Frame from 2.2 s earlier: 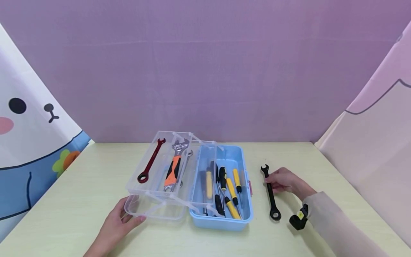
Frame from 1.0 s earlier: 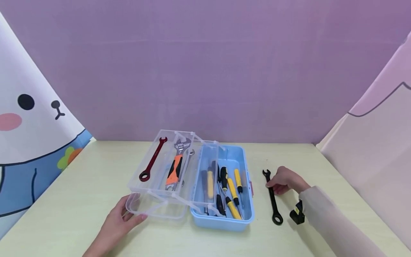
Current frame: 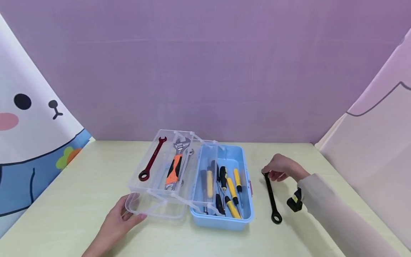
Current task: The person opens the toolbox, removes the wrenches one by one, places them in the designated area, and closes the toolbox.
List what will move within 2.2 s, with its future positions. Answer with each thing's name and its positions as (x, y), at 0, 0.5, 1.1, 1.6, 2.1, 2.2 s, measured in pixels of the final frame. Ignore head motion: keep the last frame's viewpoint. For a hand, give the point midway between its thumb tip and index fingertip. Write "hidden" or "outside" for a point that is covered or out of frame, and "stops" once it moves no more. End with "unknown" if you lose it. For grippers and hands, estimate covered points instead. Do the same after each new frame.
right hand: (264, 174) (255, 163) (238, 154) (223, 151) (211, 152) (208, 153)

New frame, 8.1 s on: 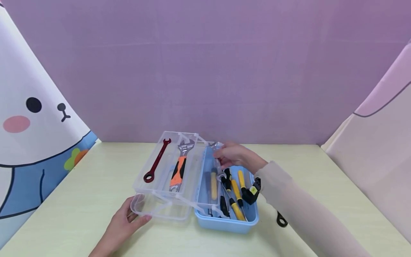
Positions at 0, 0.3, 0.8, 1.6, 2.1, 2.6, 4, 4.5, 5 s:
silver open-end wrench: (218, 161) (224, 161) (238, 161) (258, 166) (267, 171) (279, 177) (291, 196) stops
right hand: (212, 157) (218, 157) (233, 158) (252, 163) (262, 168) (273, 174) (286, 194) stops

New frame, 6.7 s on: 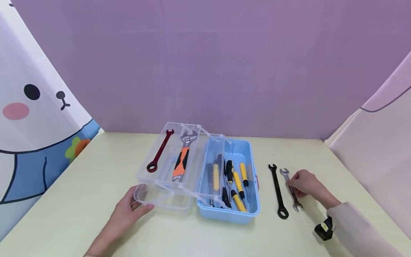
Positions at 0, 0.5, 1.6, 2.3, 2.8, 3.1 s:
right hand: (290, 185) (285, 171) (260, 152) (240, 145) (225, 140) (216, 138)

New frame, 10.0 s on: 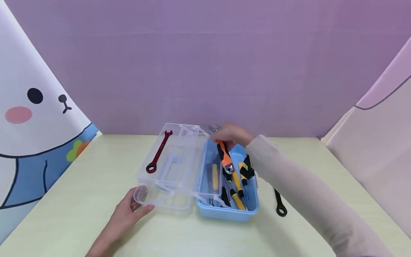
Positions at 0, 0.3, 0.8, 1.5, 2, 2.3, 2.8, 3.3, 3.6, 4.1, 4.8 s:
orange-handled adjustable wrench: (222, 149) (228, 151) (240, 154) (259, 164) (270, 166) (278, 169) (290, 174) (301, 181) (305, 186) (308, 188) (307, 189)
right hand: (216, 141) (222, 142) (235, 145) (253, 156) (265, 159) (272, 161) (284, 166) (295, 173) (298, 177) (302, 180) (302, 181)

